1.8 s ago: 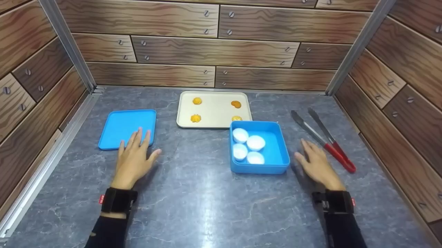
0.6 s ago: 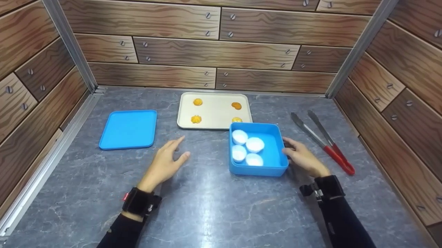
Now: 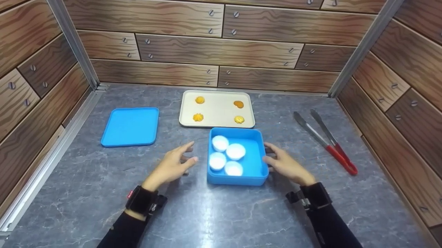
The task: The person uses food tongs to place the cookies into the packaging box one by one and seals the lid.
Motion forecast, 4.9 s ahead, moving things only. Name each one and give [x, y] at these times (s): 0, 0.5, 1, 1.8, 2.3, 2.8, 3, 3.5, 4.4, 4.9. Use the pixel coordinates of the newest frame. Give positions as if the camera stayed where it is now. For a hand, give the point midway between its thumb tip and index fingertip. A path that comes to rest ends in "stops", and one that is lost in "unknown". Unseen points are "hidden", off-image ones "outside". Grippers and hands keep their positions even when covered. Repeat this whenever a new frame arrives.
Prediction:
blue square box: [238, 156] [222, 163] stops
red-handled metal tongs: [328, 143] [328, 143] [328, 143] [326, 140] [327, 140] [301, 125] [283, 123] [271, 126] [272, 129] [275, 124]
pale yellow round cookie: [239, 119] [239, 119] [239, 119] [239, 119] [239, 119] [239, 119] [239, 119] [239, 119] [242, 118] [240, 108]
white paper cup: [220, 143] [204, 149] stops
white paper cup: [235, 152] [220, 157] stops
white paper cup: [217, 161] [201, 168] stops
white paper cup: [233, 169] [218, 177] stops
right hand: [268, 153] [253, 158] [256, 157] [335, 146] [335, 150] [310, 134] [294, 132] [282, 136] [281, 137] [285, 132]

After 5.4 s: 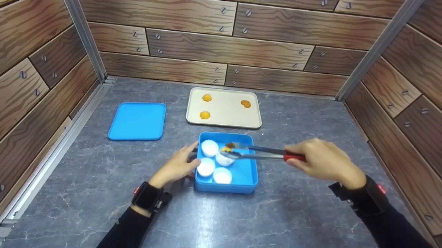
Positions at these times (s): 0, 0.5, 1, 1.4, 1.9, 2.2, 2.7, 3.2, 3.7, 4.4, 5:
red-handled metal tongs: [273, 154] [269, 157] [273, 153] [272, 152] [287, 119] [277, 117] [271, 116] [269, 117] [270, 118] [273, 126] [257, 151]
brown oval cookie: [245, 104] [245, 104] [245, 104] [245, 104] [245, 104] [245, 104] [245, 104] [249, 103] [249, 103] [231, 105] [210, 142]
white paper cup: [224, 158] [225, 158] [232, 152] stops
right hand: [289, 162] [287, 166] [291, 162] [289, 161] [297, 133] [288, 127] [281, 130] [279, 129] [280, 127] [284, 136] [273, 158]

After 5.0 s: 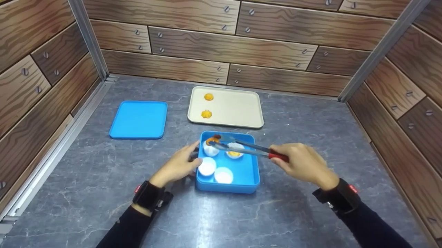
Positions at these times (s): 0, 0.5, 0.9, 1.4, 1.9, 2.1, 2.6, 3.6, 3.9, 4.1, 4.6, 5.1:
red-handled metal tongs: [259, 151] [256, 154] [258, 148] [247, 121] [239, 122] [238, 122] [242, 122] [255, 126] [256, 125] [261, 119] [275, 157] [270, 168]
orange flower-shaped cookie: [207, 114] [207, 114] [207, 114] [207, 114] [207, 114] [208, 112] [212, 111] [223, 120] [224, 119] [226, 109] [226, 162] [226, 174]
right hand: [275, 158] [272, 161] [273, 156] [260, 130] [250, 132] [250, 134] [254, 132] [267, 135] [269, 134] [273, 130] [292, 163] [292, 174]

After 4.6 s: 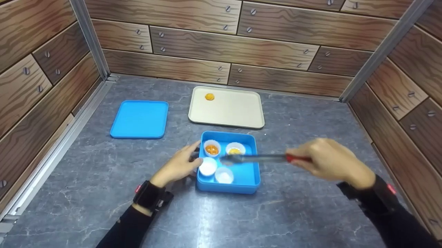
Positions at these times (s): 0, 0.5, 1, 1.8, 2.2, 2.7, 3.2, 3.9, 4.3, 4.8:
red-handled metal tongs: [276, 158] [271, 168] [278, 165] [279, 165] [280, 140] [251, 109] [235, 112] [231, 108] [234, 109] [245, 109]
orange flower-shaped cookie: [227, 162] [227, 174] [236, 167] stops
white paper cup: [224, 176] [225, 176] [236, 170] [236, 167] stops
right hand: [293, 164] [293, 175] [298, 170] [296, 167] [295, 150] [263, 122] [248, 125] [245, 121] [247, 122] [260, 120]

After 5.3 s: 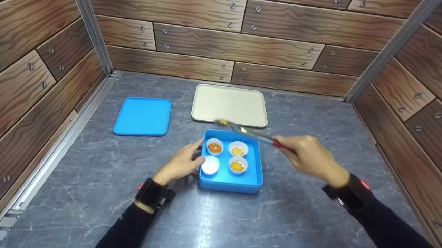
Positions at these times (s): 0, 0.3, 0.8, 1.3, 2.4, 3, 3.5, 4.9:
red-handled metal tongs: [264, 138] [263, 160] [253, 167] [258, 170] [263, 167] [310, 131] [323, 142] [324, 148]
orange round cookie: [223, 122] [219, 148] [212, 160] [217, 163] stops
right hand: [280, 148] [281, 167] [273, 172] [277, 176] [282, 170] [323, 143] [335, 152] [331, 151]

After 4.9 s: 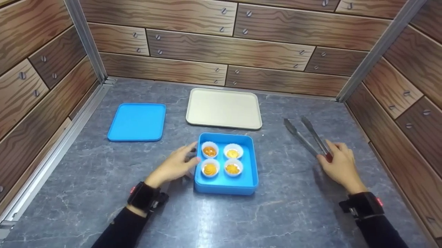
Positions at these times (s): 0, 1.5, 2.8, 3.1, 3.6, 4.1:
blue square lid: [137, 122] hidden [224, 104] [230, 104] [232, 113] [232, 144]
right hand: [325, 150] [284, 161] [254, 123] [257, 125] [258, 128] [258, 140]

